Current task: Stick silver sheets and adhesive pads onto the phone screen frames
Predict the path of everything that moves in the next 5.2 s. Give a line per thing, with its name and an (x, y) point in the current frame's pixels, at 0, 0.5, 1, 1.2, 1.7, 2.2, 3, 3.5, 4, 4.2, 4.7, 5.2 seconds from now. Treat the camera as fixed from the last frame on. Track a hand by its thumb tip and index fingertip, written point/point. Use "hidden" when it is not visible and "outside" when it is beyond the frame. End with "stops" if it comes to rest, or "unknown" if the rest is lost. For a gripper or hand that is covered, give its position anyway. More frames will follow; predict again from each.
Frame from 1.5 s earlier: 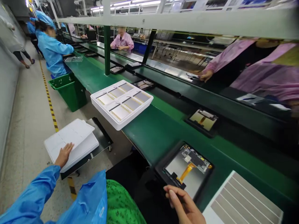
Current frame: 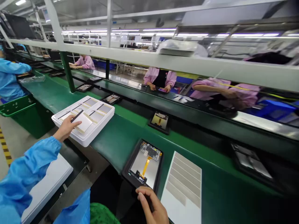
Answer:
silver sheet with black edge: (82, 121) (138, 184) (156, 210) (158, 202) (163, 215) outside (137, 187) (133, 163) (147, 166) stops
tan adhesive backing strips: hidden (149, 186) outside (160, 210) (156, 220) hidden hidden hidden hidden hidden hidden hidden
left hand: (85, 121)/(81, 120) (141, 178)/(140, 174) (161, 206)/(163, 199) (160, 194)/(162, 185) (165, 194)/(169, 194) (178, 222)/outside (131, 169)/(132, 169) (134, 152)/(132, 152) (146, 155)/(143, 155) stops

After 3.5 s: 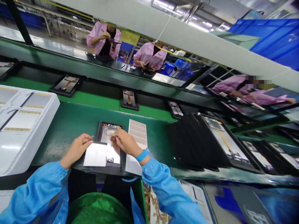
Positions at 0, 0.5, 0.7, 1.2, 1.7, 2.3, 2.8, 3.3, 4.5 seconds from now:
black screen frame with orange cable: (110, 148) (110, 148) (110, 148) (110, 148) (110, 148) (111, 148) (120, 96) (124, 99) (124, 99)
black screen frame with orange cable: (129, 99) (129, 99) (129, 99) (129, 99) (129, 99) (129, 99) (129, 99) (156, 98) (109, 148)
silver sheet with black edge: (95, 154) (111, 148) (111, 148) (111, 148) (110, 148) (113, 148) (121, 96) (124, 100) (124, 100)
left hand: (95, 141)/(93, 141) (107, 136)/(105, 137) (108, 136)/(105, 136) (107, 135)/(105, 136) (106, 135)/(106, 137) (105, 139)/(99, 128) (117, 92)/(110, 88) unknown
right hand: (117, 138)/(113, 138) (131, 142)/(129, 140) (131, 148)/(128, 145) (126, 151)/(121, 150) (117, 156)/(112, 153) (123, 157)/(122, 146) (163, 114)/(164, 111) (151, 108)/(151, 108) (142, 157)/(138, 152)

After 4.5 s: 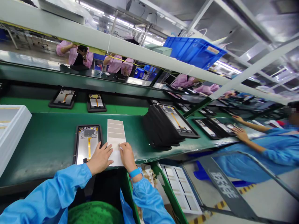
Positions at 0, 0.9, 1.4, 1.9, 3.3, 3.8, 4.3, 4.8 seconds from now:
silver sheet with black edge: hidden outside outside outside (69, 161) (86, 172) (92, 166) (105, 185)
tan adhesive backing strips: hidden hidden hidden hidden (79, 154) (122, 147) (91, 173) (141, 160)
small gray adhesive pad: (120, 146) (86, 136) (85, 135) (85, 134) hidden (88, 135) stops
left hand: (113, 160)/(115, 150) (82, 154)/(88, 147) (83, 146)/(87, 139) (86, 145)/(88, 137) (66, 154)/(65, 145) (88, 163)/(90, 157) (91, 154)/(94, 150) (99, 160)/(113, 164)
right hand: (122, 149)/(118, 145) (89, 135)/(89, 133) (88, 134)/(88, 133) (87, 132)/(88, 131) (89, 164)/(81, 163) (120, 149)/(118, 149) (95, 189)/(88, 187) (141, 168)/(139, 167)

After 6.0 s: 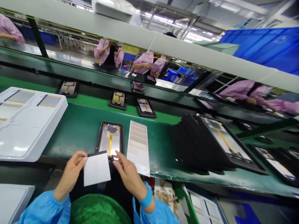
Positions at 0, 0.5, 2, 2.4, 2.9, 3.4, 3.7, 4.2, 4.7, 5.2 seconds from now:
black screen frame with orange cable: (110, 141) (110, 141) (110, 141) (110, 141) (110, 141) (110, 143) (111, 145) (116, 99) (120, 99) (120, 99)
black screen frame with orange cable: (118, 100) (118, 100) (118, 100) (118, 100) (118, 100) (118, 100) (118, 100) (118, 100) (143, 101) (112, 139)
silver sheet with black edge: (97, 169) (93, 152) (112, 144) (111, 145) (110, 145) (110, 146) (111, 147) (116, 100) (120, 99) (120, 99)
left hand: (88, 158)/(86, 156) (89, 141)/(90, 140) (106, 136)/(106, 137) (105, 136)/(105, 137) (105, 136)/(105, 137) (103, 136)/(100, 128) (105, 141)/(101, 132) (114, 97)/(109, 93) (137, 105)/(134, 104) (101, 142)/(98, 135)
right hand: (115, 161)/(112, 151) (117, 134)/(113, 133) (126, 138)/(122, 135) (119, 146)/(115, 144) (118, 148)/(114, 145) (117, 149)/(115, 144) (119, 151)/(121, 140) (153, 119)/(153, 116) unknown

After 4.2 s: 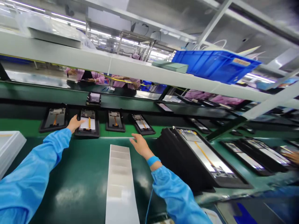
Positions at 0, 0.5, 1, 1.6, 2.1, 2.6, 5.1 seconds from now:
black screen frame with orange cable: (115, 120) (118, 120) (80, 181) (75, 190) stops
small gray adhesive pad: hidden hidden hidden (117, 186) (122, 196) (79, 171) (81, 168)
left hand: (86, 119)/(80, 115) (114, 123)/(112, 122) (64, 193)/(62, 179) (105, 218)/(113, 204) (110, 222)/(114, 201) (65, 197)/(73, 186) outside

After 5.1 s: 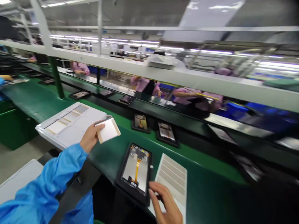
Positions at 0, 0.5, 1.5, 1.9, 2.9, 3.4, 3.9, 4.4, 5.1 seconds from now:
silver sheet with black edge: (107, 130) (137, 189) (144, 203) outside outside (114, 188) (123, 178) (136, 174) (136, 173)
tan adhesive backing strips: (116, 127) (150, 194) (139, 208) outside hidden hidden hidden hidden hidden
left hand: (107, 124)/(106, 121) (143, 180)/(141, 174) (147, 188)/(149, 184) (146, 194)/(160, 211) (133, 198)/(135, 196) (111, 176)/(103, 172) (124, 168)/(123, 164) (138, 166)/(136, 162) (139, 165)/(136, 161)
right hand: (151, 194)/(149, 189) (158, 219)/(149, 210) outside/(135, 223) outside outside/(145, 209) (134, 183)/(135, 171) (143, 163)/(140, 160) (158, 170)/(155, 164) (152, 176)/(149, 171)

